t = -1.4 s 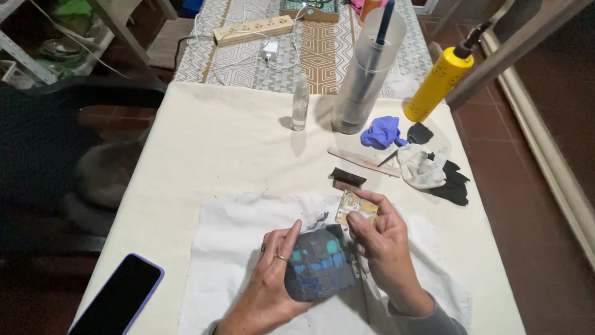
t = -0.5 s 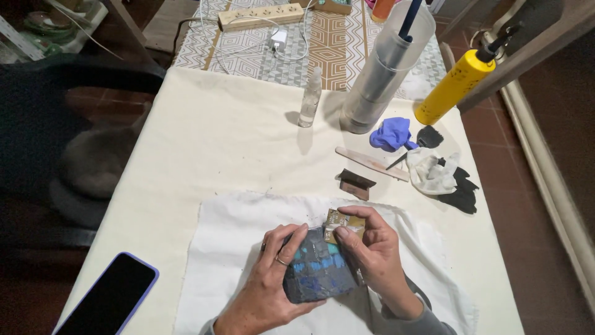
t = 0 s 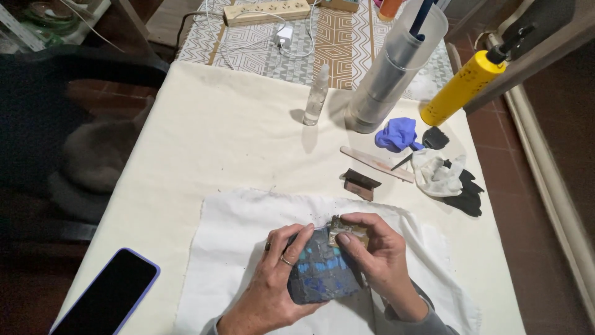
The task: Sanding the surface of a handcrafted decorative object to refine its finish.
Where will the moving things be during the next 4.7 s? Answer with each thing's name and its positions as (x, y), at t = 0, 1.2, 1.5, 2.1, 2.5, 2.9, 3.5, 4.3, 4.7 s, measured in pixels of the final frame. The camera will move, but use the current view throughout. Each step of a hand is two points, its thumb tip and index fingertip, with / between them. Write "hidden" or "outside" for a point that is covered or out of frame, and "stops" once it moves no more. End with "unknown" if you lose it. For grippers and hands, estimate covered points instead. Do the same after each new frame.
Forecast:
right hand: (341, 240)/(343, 219) (348, 235)/(352, 215) (351, 233)/(358, 215) (345, 235)/(349, 213) (343, 237)/(349, 218) (343, 239)/(346, 217) (341, 247)/(341, 226) (346, 238)/(348, 216) (343, 245)/(343, 223)

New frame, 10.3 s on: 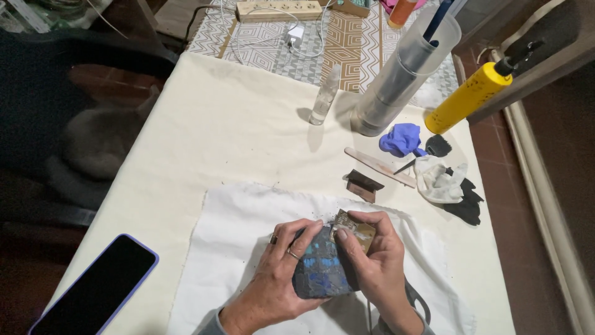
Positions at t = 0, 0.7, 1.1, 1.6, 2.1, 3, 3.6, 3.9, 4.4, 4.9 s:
dark gray pot with blue mosaic tiles: (325, 263) (327, 263) (327, 263) (326, 262) (326, 264) (325, 264) (326, 264) (327, 264) (292, 253) (323, 254)
small gold scraper card: (353, 230) (350, 228) (347, 234) (348, 233) (349, 230) (344, 233) (347, 230) (348, 236) (393, 211) (382, 206)
left hand: (331, 295)/(322, 222) (332, 295)/(322, 221) (333, 296)/(322, 220) (329, 296)/(323, 221) (329, 297)/(322, 221) (327, 296)/(321, 221) (332, 296)/(323, 221) (332, 296)/(320, 221) (307, 272)/(343, 213) (335, 285)/(298, 214)
right hand: (340, 236)/(348, 217) (344, 235)/(348, 213) (340, 241)/(340, 221) (340, 240)/(341, 219) (342, 239)/(347, 218) (337, 242)/(340, 219) (340, 236)/(343, 213) (342, 244)/(339, 219) (380, 213)/(390, 202) (387, 214)/(378, 205)

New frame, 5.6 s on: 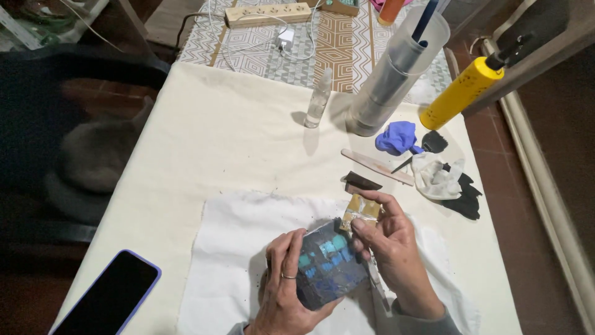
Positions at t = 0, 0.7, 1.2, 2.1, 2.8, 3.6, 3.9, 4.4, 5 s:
small gold scraper card: (360, 213) (354, 223) (348, 228) (343, 232) (338, 234) (342, 229) (339, 234) (337, 234) (355, 226)
right hand: (355, 223)/(358, 192) (353, 230)/(364, 199) (345, 233)/(354, 205) (338, 240)/(348, 210) (336, 244)/(343, 211) (342, 237)/(347, 205) (335, 242)/(345, 214) (334, 240)/(342, 211) (355, 228)/(361, 201)

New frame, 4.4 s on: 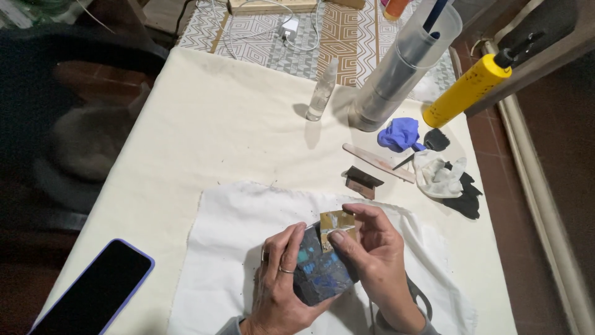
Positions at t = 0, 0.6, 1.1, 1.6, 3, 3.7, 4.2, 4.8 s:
small gold scraper card: (337, 230) (357, 223) (356, 228) (347, 229) (342, 226) stops
right hand: (335, 236)/(343, 207) (357, 225)/(363, 198) (351, 233)/(363, 203) (341, 235)/(350, 204) (339, 233)/(345, 200) (345, 227)/(350, 197) (346, 226)/(359, 201) (344, 226)/(353, 201)

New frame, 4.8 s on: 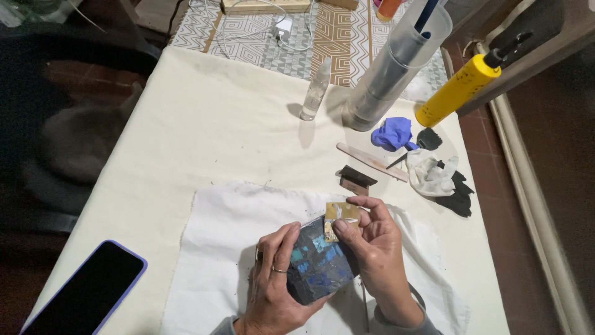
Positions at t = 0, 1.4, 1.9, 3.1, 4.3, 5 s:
small gold scraper card: (341, 221) (342, 222) (348, 219) (356, 211) (349, 230) (348, 230)
right hand: (339, 225)/(348, 199) (339, 227)/(351, 202) (343, 226)/(358, 203) (351, 214)/(360, 192) (344, 233)/(344, 210) (344, 236)/(342, 212)

